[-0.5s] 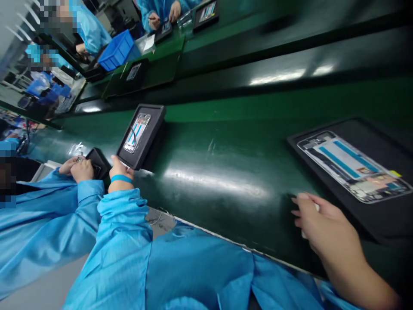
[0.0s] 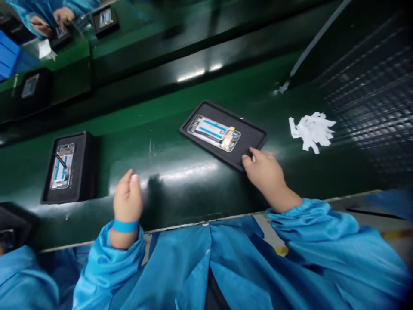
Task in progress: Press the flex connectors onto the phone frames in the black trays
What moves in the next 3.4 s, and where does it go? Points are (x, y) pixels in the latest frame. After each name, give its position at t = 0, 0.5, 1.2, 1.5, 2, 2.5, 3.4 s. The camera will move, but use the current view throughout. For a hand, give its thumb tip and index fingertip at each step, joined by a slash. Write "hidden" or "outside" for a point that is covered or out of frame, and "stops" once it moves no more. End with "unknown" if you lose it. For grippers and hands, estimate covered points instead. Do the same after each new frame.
black tray with yellow-tabbed phone frame: (222, 135) (200, 173) (197, 176) stops
small white pressing stick: (254, 158) (246, 164) (234, 171) (229, 175) (211, 177) (205, 176) (211, 171)
left hand: (133, 178)/(131, 172) (192, 186)/(188, 175) (196, 183)/(195, 176) (198, 180)/(198, 181) (198, 182)/(197, 179) (199, 182)/(198, 179) (193, 180)/(195, 175)
right hand: (244, 155)/(247, 149) (235, 183)/(231, 173) (211, 180)/(209, 178) (219, 172)/(218, 165) (218, 167)/(215, 158) (211, 173)/(207, 166) (221, 156)/(217, 153)

